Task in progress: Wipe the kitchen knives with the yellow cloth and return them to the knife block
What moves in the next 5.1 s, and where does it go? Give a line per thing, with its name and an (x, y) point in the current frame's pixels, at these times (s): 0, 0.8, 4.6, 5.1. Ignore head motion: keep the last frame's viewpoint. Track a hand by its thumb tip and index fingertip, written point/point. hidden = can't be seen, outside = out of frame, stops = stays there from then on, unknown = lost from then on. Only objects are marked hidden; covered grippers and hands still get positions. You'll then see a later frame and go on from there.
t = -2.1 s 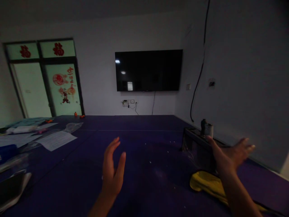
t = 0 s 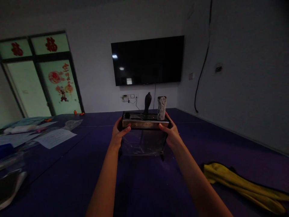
black knife block: (144, 134) (108, 134) (115, 137) (115, 137)
cleaver with patterned silver handle: (162, 110) (115, 108) (119, 113) (119, 113)
left hand: (131, 127)/(125, 118) (102, 129)/(87, 127) unknown
right hand: (158, 125)/(165, 113) (195, 117)/(193, 118) unknown

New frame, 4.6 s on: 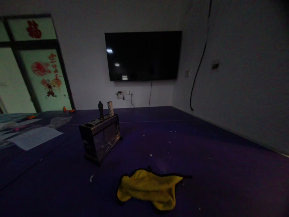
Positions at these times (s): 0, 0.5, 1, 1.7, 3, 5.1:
yellow cloth with black trim: (150, 188) (150, 188) (136, 184) (150, 180) hidden hidden
cleaver with patterned silver handle: (111, 109) (111, 109) (111, 109) (108, 101) (147, 154) (141, 153)

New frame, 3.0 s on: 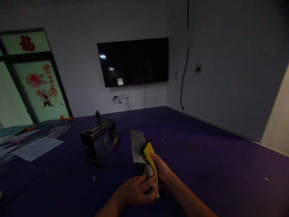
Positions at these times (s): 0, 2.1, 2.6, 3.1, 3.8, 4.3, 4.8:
yellow cloth with black trim: hidden hidden (149, 173) (149, 174) (147, 168) (152, 161) (148, 162)
cleaver with patterned silver handle: (141, 153) (136, 152) (137, 151) (136, 151) (131, 149) (137, 150) (134, 149)
left hand: (150, 190)/(158, 192) (146, 167)/(146, 176) (148, 170)/(150, 179) (147, 173)/(147, 179) (142, 168)/(142, 175) (146, 169)/(143, 178) (146, 168)/(142, 178)

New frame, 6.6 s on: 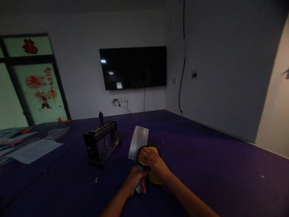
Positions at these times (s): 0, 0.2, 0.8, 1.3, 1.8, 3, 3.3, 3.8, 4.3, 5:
yellow cloth with black trim: (150, 163) (150, 163) (152, 160) (153, 158) (150, 161) (163, 149) (161, 150) (155, 155) (151, 160) (159, 154)
cleaver with patterned silver handle: (138, 148) (138, 148) (138, 149) (140, 151) (137, 149) (148, 154) (147, 154) (139, 148) (141, 145) (145, 155)
left hand: (149, 171)/(146, 180) (149, 171)/(146, 180) (151, 174)/(149, 178) (152, 175)/(149, 179) (149, 170)/(146, 180) (156, 180)/(147, 189) (155, 178)/(146, 188) (151, 174)/(145, 184) (150, 173)/(144, 185) (153, 180)/(150, 185)
right hand: (150, 164)/(137, 159) (150, 163)/(138, 159) (153, 160)/(140, 154) (154, 157)/(143, 148) (149, 162)/(138, 155) (166, 148)/(157, 137) (164, 151)/(153, 140) (151, 159)/(141, 154) (145, 170)/(133, 163) (156, 156)/(147, 146)

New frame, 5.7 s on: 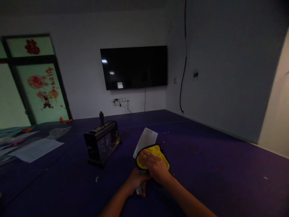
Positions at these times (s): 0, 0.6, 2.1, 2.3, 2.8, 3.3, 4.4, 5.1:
yellow cloth with black trim: (154, 158) (155, 157) (154, 159) (156, 160) (156, 158) (155, 159) (160, 154) (167, 146)
cleaver with patterned silver handle: (144, 143) (148, 143) (146, 143) (151, 141) (151, 140) (152, 141) (145, 158) (152, 158)
left hand: (152, 175)/(148, 185) (154, 179)/(149, 187) (153, 176)/(148, 184) (155, 177)/(148, 186) (155, 179)/(148, 186) (153, 179)/(147, 189) (154, 181)/(150, 183) (154, 186)/(152, 186)
right hand: (147, 164)/(137, 160) (152, 159)/(142, 154) (147, 165)/(136, 160) (151, 163)/(138, 156) (152, 163)/(139, 155) (151, 169)/(136, 160) (155, 158)/(145, 149) (163, 148)/(157, 137)

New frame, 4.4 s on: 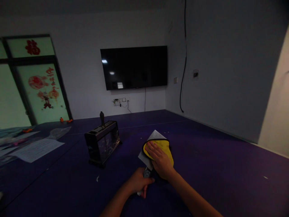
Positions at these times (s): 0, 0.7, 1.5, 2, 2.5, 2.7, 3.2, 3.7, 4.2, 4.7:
yellow cloth with black trim: (160, 154) (167, 146) (166, 147) (164, 148) (167, 146) (167, 146) (166, 149) (165, 151) (164, 150) (163, 153)
cleaver with patterned silver handle: (145, 158) (153, 158) (149, 155) (148, 154) (152, 158) (152, 158) (148, 153) (148, 155) (148, 158) (144, 153)
right hand: (155, 158)/(145, 149) (163, 148)/(158, 137) (162, 149)/(156, 138) (161, 150)/(155, 139) (161, 148)/(159, 136) (162, 148)/(159, 136) (161, 149)/(157, 137) (157, 153)/(153, 140) (156, 155)/(149, 141) (155, 155)/(149, 143)

